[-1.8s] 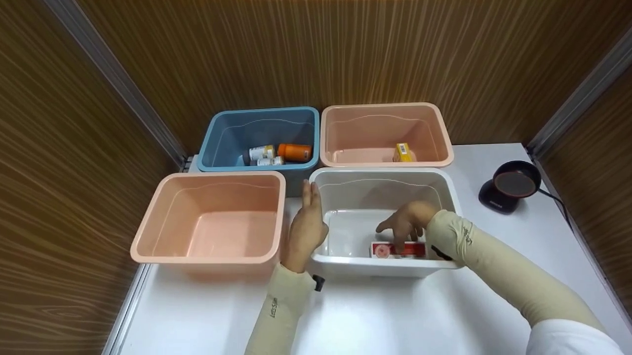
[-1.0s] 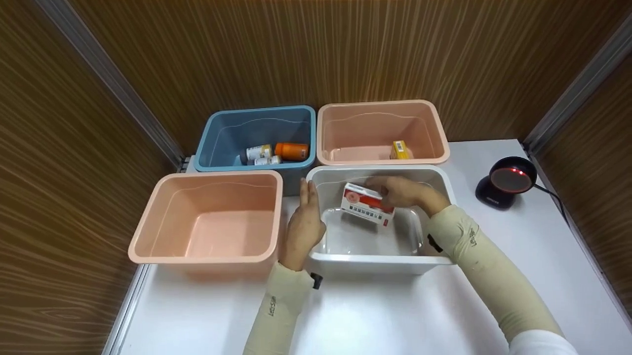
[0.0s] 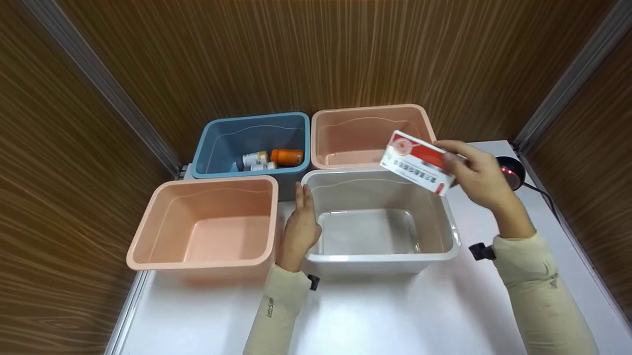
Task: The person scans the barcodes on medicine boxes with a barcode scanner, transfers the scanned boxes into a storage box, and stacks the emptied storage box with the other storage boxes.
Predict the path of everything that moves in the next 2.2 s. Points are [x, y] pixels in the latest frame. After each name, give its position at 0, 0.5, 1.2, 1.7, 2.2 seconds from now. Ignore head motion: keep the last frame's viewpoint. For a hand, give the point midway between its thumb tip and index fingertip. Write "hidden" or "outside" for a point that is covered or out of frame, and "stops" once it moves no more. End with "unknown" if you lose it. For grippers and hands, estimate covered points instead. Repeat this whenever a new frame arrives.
red and white medicine box: [418, 163] [480, 182] [494, 218] [491, 227] [492, 194]
right hand: [443, 150] [509, 171] [520, 208] [515, 216] [515, 193]

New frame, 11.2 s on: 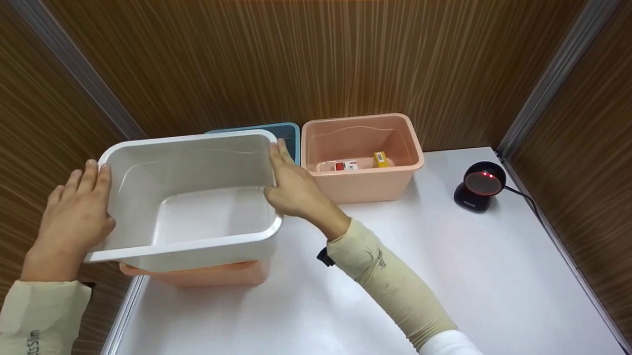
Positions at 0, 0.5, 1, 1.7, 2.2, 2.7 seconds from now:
white plastic storage box: [188, 201] [167, 204] [172, 208] [192, 223] [198, 231] [198, 233]
left hand: [112, 185] [90, 185] [104, 190] [134, 208] [145, 215] [148, 216]
right hand: [274, 162] [249, 164] [252, 175] [261, 196] [263, 204] [264, 205]

